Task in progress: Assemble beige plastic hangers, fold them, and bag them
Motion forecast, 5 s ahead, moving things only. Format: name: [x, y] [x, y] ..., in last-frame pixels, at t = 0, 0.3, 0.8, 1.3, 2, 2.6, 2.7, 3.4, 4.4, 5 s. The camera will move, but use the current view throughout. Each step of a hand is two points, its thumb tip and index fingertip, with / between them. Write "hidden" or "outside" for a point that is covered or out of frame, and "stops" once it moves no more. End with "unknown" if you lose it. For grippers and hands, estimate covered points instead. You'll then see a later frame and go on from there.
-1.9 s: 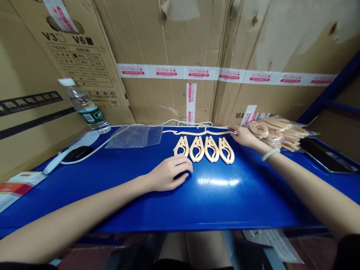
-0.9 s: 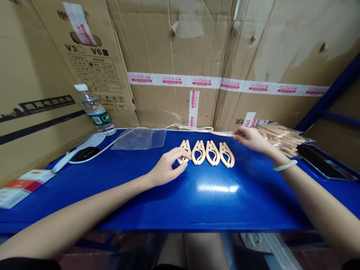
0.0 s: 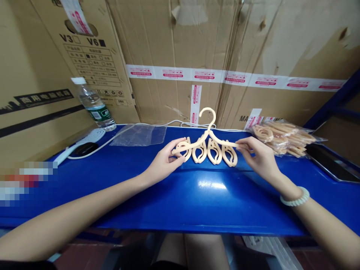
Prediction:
beige folding hanger: [208, 133] [203, 137] [204, 138] [205, 140] [201, 165] [204, 162] [204, 159] [205, 162] [245, 157] [247, 152]
left hand: [187, 157]/[187, 140] [181, 147]/[181, 143] [181, 148]/[182, 146] [180, 147]/[181, 144] [192, 160]/[190, 147] [195, 167]/[197, 158] [194, 166]/[196, 155] [195, 180]/[204, 158] [191, 172]/[201, 160] [203, 181]/[207, 159]
right hand: [239, 147]/[235, 144] [240, 149]/[228, 144] [244, 150]/[231, 144] [237, 146]/[234, 140] [215, 172]/[211, 168] [217, 176]/[207, 162] [218, 174]/[209, 159] [219, 175]/[209, 164] [248, 164]/[243, 155] [223, 175]/[220, 153]

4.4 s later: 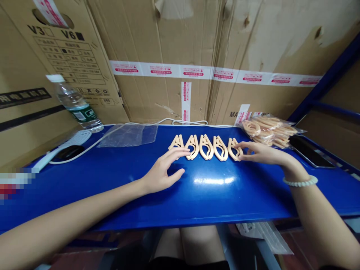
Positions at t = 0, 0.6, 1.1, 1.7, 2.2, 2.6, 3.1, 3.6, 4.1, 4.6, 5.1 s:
beige folding hanger: [235, 150] [236, 146] [229, 140] [223, 132] [221, 133] [221, 133] [221, 133] [221, 133] [223, 135] [233, 148] [228, 192]
beige folding hanger: [220, 149] [223, 149] [215, 140] [210, 132] stops
beige folding hanger: [206, 148] [206, 148] [203, 141] [198, 132] stops
beige folding hanger: [192, 147] [193, 148] [189, 140] [186, 131] stops
beige folding hanger: [177, 143] [177, 146] [174, 140] [173, 131] stops
clear plastic bag: [129, 136] [129, 136] [129, 136] [129, 136] [119, 136] [118, 134] [131, 132] [209, 161] [209, 169] [204, 168] [204, 167]
left hand: [183, 168]/[192, 155] [195, 176]/[199, 155] [198, 161]/[196, 143] [189, 145]/[189, 132] [151, 141]/[153, 131] [148, 137]/[152, 133] [155, 133]/[159, 133] [186, 180]/[188, 182] [190, 200]/[205, 182] [194, 238]/[213, 199] [193, 238]/[214, 197]
right hand: [238, 157]/[233, 148] [214, 169]/[211, 148] [206, 160]/[204, 143] [202, 144]/[201, 131] [212, 151]/[208, 149] [209, 154]/[207, 152] [217, 145]/[214, 143] [234, 127]/[230, 125] [229, 136]/[219, 130] [244, 152]/[241, 152] [260, 207]/[244, 197]

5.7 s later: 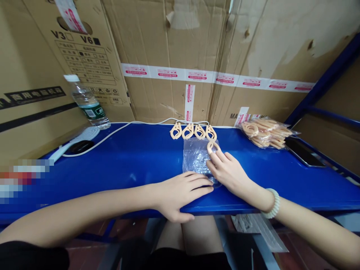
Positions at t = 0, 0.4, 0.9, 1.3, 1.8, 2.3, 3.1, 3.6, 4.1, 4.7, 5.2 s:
beige folding hanger: [211, 133] [211, 133] [221, 138] [239, 143] [207, 177] [188, 155] stops
beige folding hanger: [200, 132] [200, 132] [200, 132] [200, 132] [200, 132] [200, 132] [213, 134] [230, 160] [211, 167] [212, 154] [210, 153]
clear plastic bag: [202, 160] [207, 164] [207, 168] [206, 167] [204, 167] [204, 167] [208, 168] [206, 166] [204, 168] [206, 167] [208, 166]
left hand: [195, 220]/[216, 190] [199, 220]/[216, 191] [206, 214]/[213, 189] [211, 214]/[213, 189] [215, 213]/[210, 193] [214, 214]/[212, 192] [189, 182]/[195, 179] [185, 182]/[196, 174] [186, 182]/[195, 170] [188, 183]/[195, 173] [188, 182]/[194, 174]
right hand: [212, 164]/[212, 165] [217, 133]/[207, 128] [229, 139]/[223, 136] [252, 144]/[247, 142] [210, 195]/[205, 190] [213, 144]/[204, 144] [223, 136]/[219, 135] [249, 165]/[246, 161] [215, 186]/[214, 188] [209, 159]/[213, 161] [195, 130]/[185, 126]

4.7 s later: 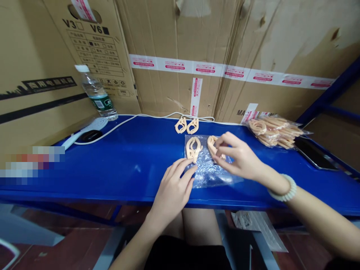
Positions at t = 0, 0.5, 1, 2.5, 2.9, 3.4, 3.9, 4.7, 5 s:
beige folding hanger: [193, 126] [193, 126] [210, 130] [193, 146] stops
beige folding hanger: [181, 125] [181, 125] [181, 125] [181, 125] [181, 125] [194, 118] [211, 173] [207, 152] [208, 146]
left hand: [191, 176]/[198, 167] [192, 175]/[197, 168] [191, 175]/[198, 168] [190, 175]/[196, 160] [191, 174]/[196, 162] [191, 175]/[196, 163] [189, 174]/[196, 158] stops
right hand: [213, 154]/[217, 156] [200, 125]/[191, 121] [221, 125]/[215, 125] [203, 155]/[198, 157] [187, 123]/[177, 120] [205, 122]/[200, 118] [227, 189]/[219, 187] [209, 165]/[209, 170] [212, 160]/[209, 160]

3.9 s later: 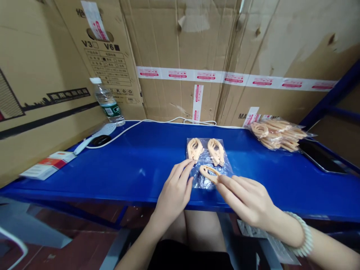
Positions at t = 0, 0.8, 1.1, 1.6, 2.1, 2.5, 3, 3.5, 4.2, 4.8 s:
beige folding hanger: [216, 151] [216, 151] [216, 151] [216, 151] [220, 178] [218, 178] [216, 175] [215, 174] [214, 173] [214, 171]
beige folding hanger: [195, 150] [195, 150] [195, 150] [195, 150] [188, 176] [187, 178] [187, 174] [187, 174] stops
beige folding hanger: [216, 151] [216, 151] [216, 151] [216, 151] [220, 178] [218, 178] [216, 175] [215, 174] [214, 173] [214, 171]
beige folding hanger: [195, 149] [195, 149] [195, 149] [195, 149] [188, 176] [187, 178] [187, 175] [187, 174] [188, 173] [190, 173]
beige folding hanger: [211, 175] [208, 155] [209, 149] [207, 149] [207, 176] [204, 178] [204, 175] [204, 173] [205, 173] [207, 171]
clear plastic bag: [209, 163] [206, 162] [206, 162] [207, 162] [204, 178] [203, 180] [202, 177] [201, 176] stops
left hand: [191, 176]/[197, 162] [190, 176]/[197, 162] [191, 176]/[198, 162] [186, 174]/[192, 174] [174, 189]/[177, 191] [176, 184]/[180, 188] [178, 181]/[175, 188] [175, 179]/[173, 189] [180, 190]/[182, 184] [186, 200]/[183, 188]
right hand: [226, 191]/[219, 189] [210, 167]/[210, 173] [213, 163]/[210, 163] [234, 169]/[230, 170] [239, 188]/[236, 197] [234, 184]/[235, 175] [228, 182]/[225, 181] [227, 182]/[223, 179] [226, 182]/[224, 178] [228, 184]/[222, 176]

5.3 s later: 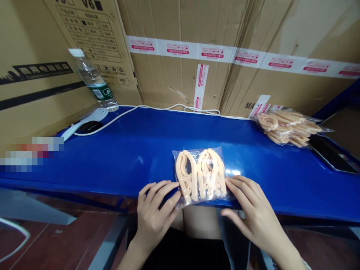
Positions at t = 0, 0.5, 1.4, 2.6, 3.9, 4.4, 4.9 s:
beige folding hanger: [215, 174] [218, 198] hidden hidden hidden hidden hidden
beige folding hanger: [187, 176] [183, 200] hidden hidden hidden hidden hidden
beige folding hanger: [215, 174] [218, 198] hidden hidden hidden hidden hidden
beige folding hanger: [187, 176] [183, 200] hidden hidden hidden hidden hidden
beige folding hanger: [207, 174] [208, 201] hidden hidden hidden hidden hidden
clear plastic bag: [201, 177] [201, 202] [148, 132] [139, 113] [142, 115] stops
left hand: [177, 197]/[181, 195] [164, 216]/[173, 219] [137, 118]/[133, 121] [137, 125]/[144, 114] [225, 134]/[229, 130] [277, 120]/[273, 122] [279, 113]/[276, 116]
right hand: [224, 204]/[224, 182] [245, 218]/[234, 218] [169, 123]/[169, 111] [149, 124]/[146, 116] [305, 106]/[296, 104] [305, 118]/[314, 126] [302, 120]/[305, 122]

